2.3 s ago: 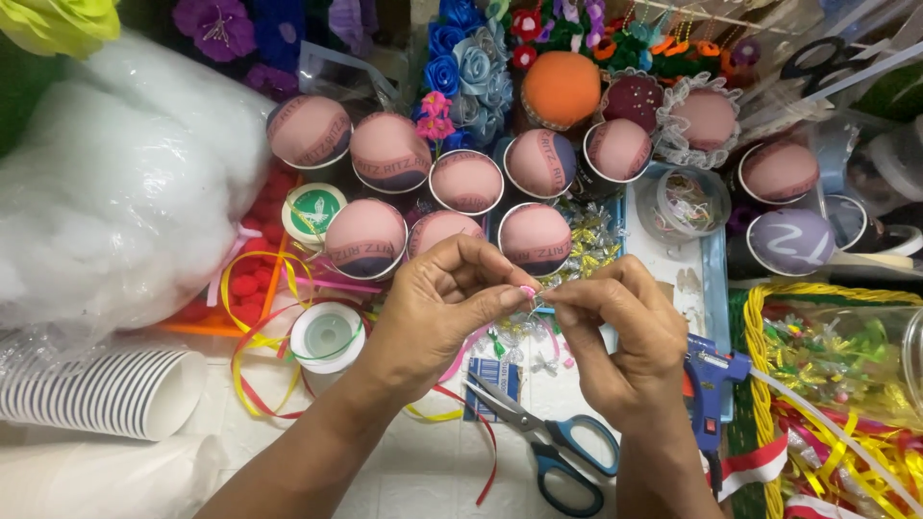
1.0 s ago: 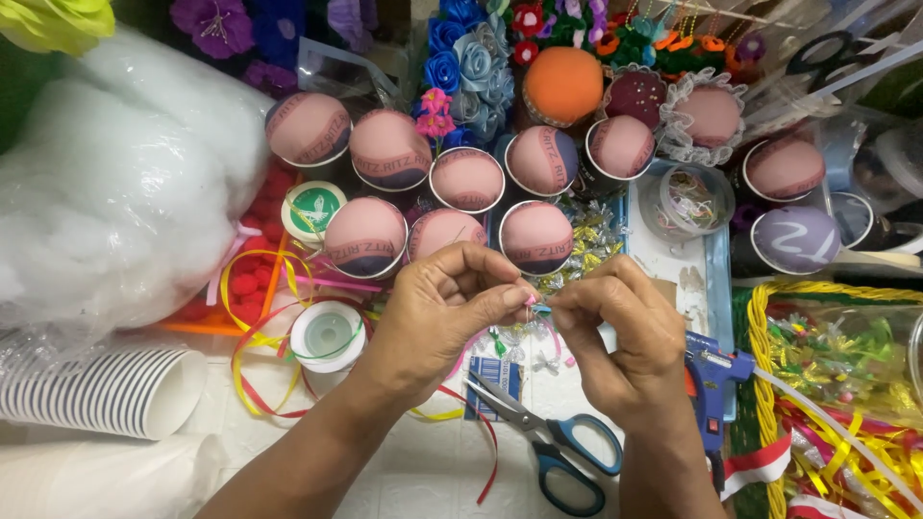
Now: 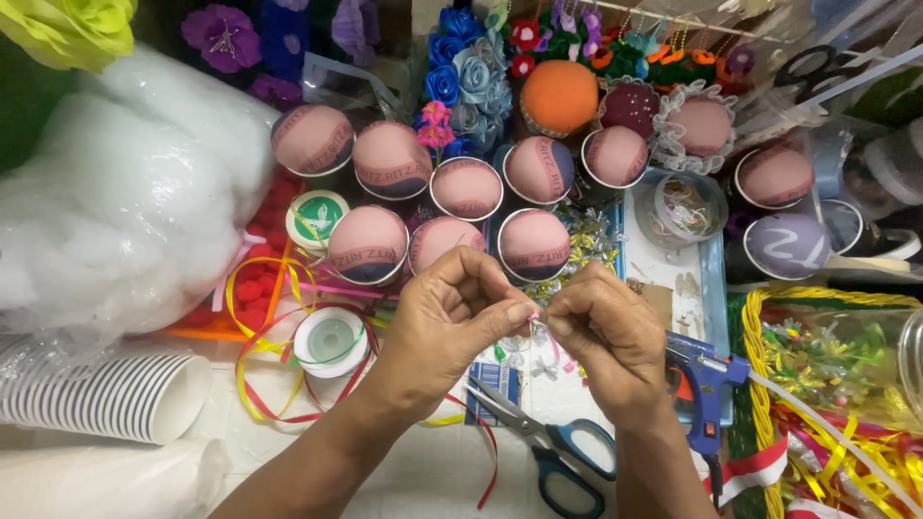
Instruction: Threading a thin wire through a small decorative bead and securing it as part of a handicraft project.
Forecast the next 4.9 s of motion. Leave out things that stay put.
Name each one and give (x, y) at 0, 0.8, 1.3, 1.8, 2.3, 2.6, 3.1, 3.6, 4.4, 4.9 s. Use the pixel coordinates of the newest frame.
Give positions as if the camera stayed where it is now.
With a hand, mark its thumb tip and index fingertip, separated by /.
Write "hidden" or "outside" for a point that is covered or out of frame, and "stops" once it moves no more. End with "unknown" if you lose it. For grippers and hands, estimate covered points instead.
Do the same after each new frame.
small pink bead ornament: (535, 317) (534, 309) (528, 362) (509, 394) (510, 383) (509, 378) (500, 371) (501, 373) (501, 366) (499, 364)
thin wire: (544, 320) (538, 314) (532, 371) (513, 404) (515, 397) (515, 391) hidden hidden (508, 377) (508, 372)
left hand: (530, 311)/(500, 295) (524, 303)/(499, 292) (520, 352)/(499, 332) (503, 385)/(484, 365) (503, 379)/(485, 360) (503, 376)/(487, 354) (507, 370)/(485, 352) (496, 365)/(474, 356) (492, 360)/(474, 344) (491, 360)/(473, 342)
right hand: (550, 315)/(549, 325) (543, 311)/(549, 325) (534, 373)/(538, 379) (522, 405)/(516, 410) (526, 392)/(519, 385) (532, 394)/(528, 365) (507, 370)/(502, 381) (627, 386)/(616, 393) (522, 379)/(512, 385) (523, 369)/(512, 377)

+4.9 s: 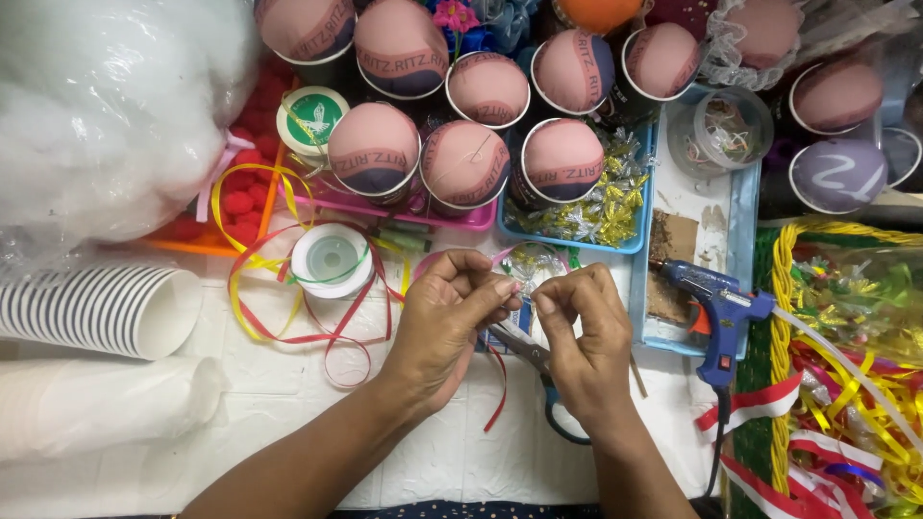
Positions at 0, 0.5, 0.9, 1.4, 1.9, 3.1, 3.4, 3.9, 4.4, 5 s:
small pink bead ornament: (516, 288) (516, 288) (516, 288) (517, 290) (518, 302) (522, 306) (521, 298) (517, 300) (505, 291) (503, 289)
left hand: (509, 284)/(488, 265) (508, 282)/(488, 263) (507, 282)/(489, 263) (508, 285)/(489, 266) (516, 294)/(500, 274) (515, 304)/(508, 298) (513, 294)/(500, 274) (512, 297)/(496, 276) (506, 292)/(489, 273) (498, 283)/(478, 277)
right hand: (547, 292)/(533, 301) (551, 291)/(534, 303) (550, 293)/(533, 302) (541, 294)/(529, 304) (522, 309)/(523, 317) (531, 307)/(525, 314) (530, 309)/(527, 302) (534, 299)/(526, 312) (512, 287)/(509, 298) (671, 260)/(663, 248)

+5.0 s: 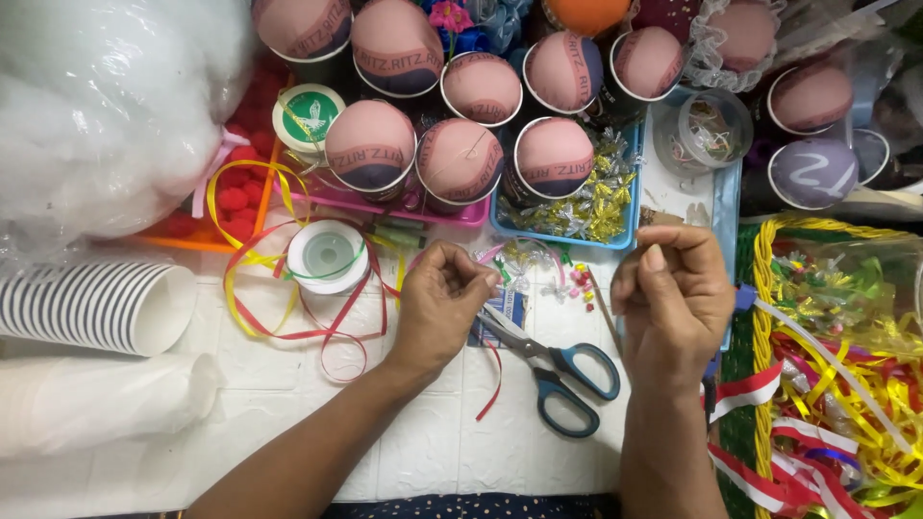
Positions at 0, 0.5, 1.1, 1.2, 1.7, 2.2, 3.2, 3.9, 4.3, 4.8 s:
small pink bead ornament: (498, 283) (508, 283) (509, 286) (508, 286) (496, 273) (484, 265) (505, 281) (506, 277) (505, 281) (501, 284)
thin wire: hidden hidden hidden hidden (500, 281) (507, 281) (516, 282) stops
left hand: (493, 277)/(473, 272) (496, 278)/(477, 268) (505, 285)/(489, 263) (505, 283)/(489, 262) (492, 274)/(476, 249) (474, 263)/(474, 246) (497, 278)/(508, 262) (497, 281)/(505, 261) (495, 286)/(501, 271) (501, 289)/(494, 261)
right hand: (659, 250)/(652, 239) (611, 284)/(626, 232) (518, 294)/(548, 205) (518, 294)/(547, 209) (511, 285)/(506, 277) (527, 282)/(519, 292) (525, 285)/(517, 290) (526, 291)/(525, 299) (543, 286)/(541, 293) (547, 288)/(539, 294)

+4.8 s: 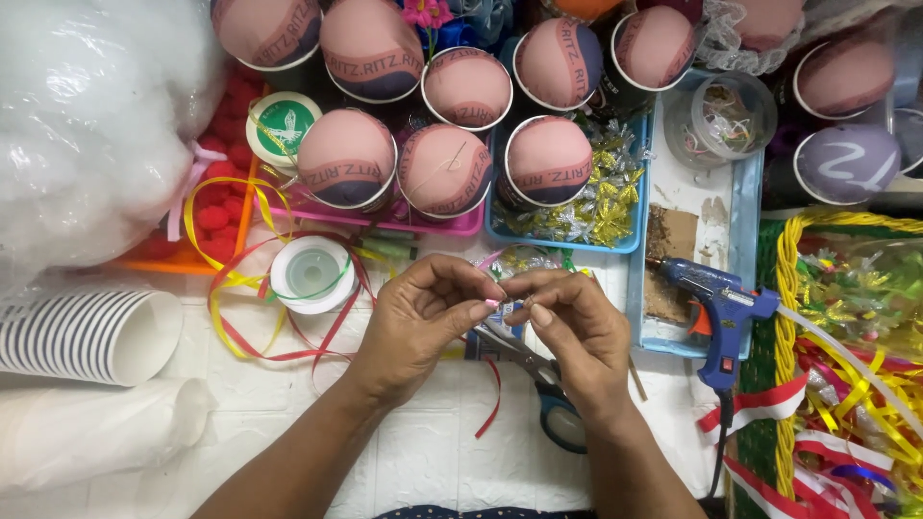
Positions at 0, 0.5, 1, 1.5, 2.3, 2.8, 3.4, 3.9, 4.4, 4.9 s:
left hand: (491, 309)/(484, 278) (492, 311)/(478, 286) (490, 310)/(482, 287) (488, 307)/(479, 284) (489, 309)/(481, 285) (491, 306)/(482, 286) (504, 313)/(500, 276) (502, 310)/(491, 256) (497, 306)/(493, 265) (498, 307)/(491, 267)
right hand: (540, 310)/(533, 314) (524, 319)/(522, 327) (520, 318)/(519, 325) (522, 319)/(521, 327) (524, 321)/(516, 320) (519, 313)/(514, 319) (523, 315)/(512, 319) (528, 313)/(508, 312) (520, 308)/(504, 316) (511, 308)/(505, 309)

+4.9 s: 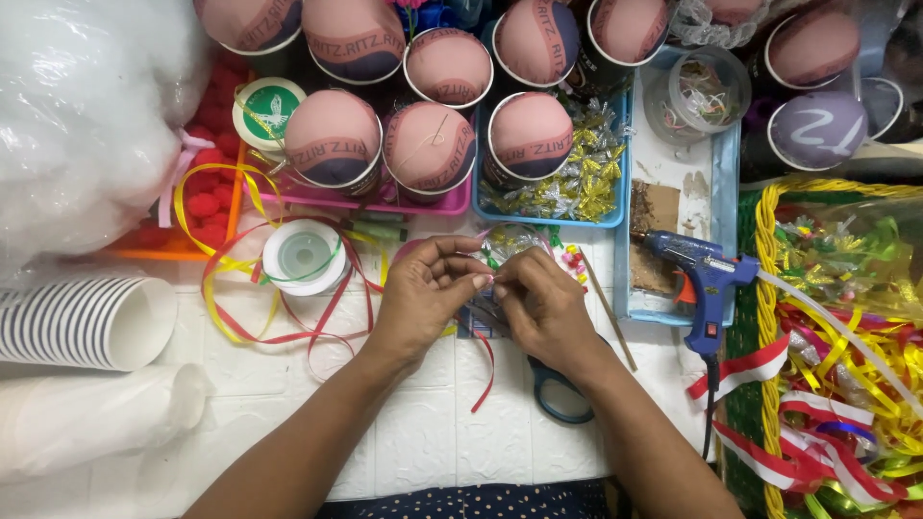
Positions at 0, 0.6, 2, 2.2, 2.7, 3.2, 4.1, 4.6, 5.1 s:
right hand: (500, 282)/(494, 283) (506, 290)/(504, 295) (515, 271)/(509, 255) (488, 279)/(485, 274) (567, 255)/(559, 262) (649, 253)/(641, 254) (512, 281)/(502, 294) (511, 284)/(502, 296) (507, 287)/(507, 277)

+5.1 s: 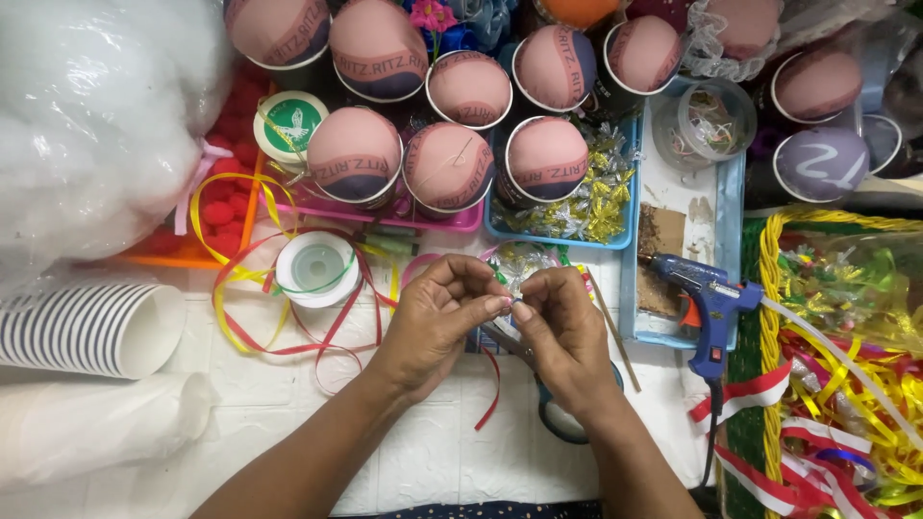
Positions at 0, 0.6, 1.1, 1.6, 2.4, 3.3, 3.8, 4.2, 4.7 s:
right hand: (522, 306)/(521, 296) (510, 305)/(513, 325) (511, 310)/(504, 314) (513, 305)/(501, 310) (515, 310)/(511, 314) (502, 300)/(500, 299) (502, 286)/(501, 298) (540, 283)/(518, 274) (518, 276)/(514, 301)

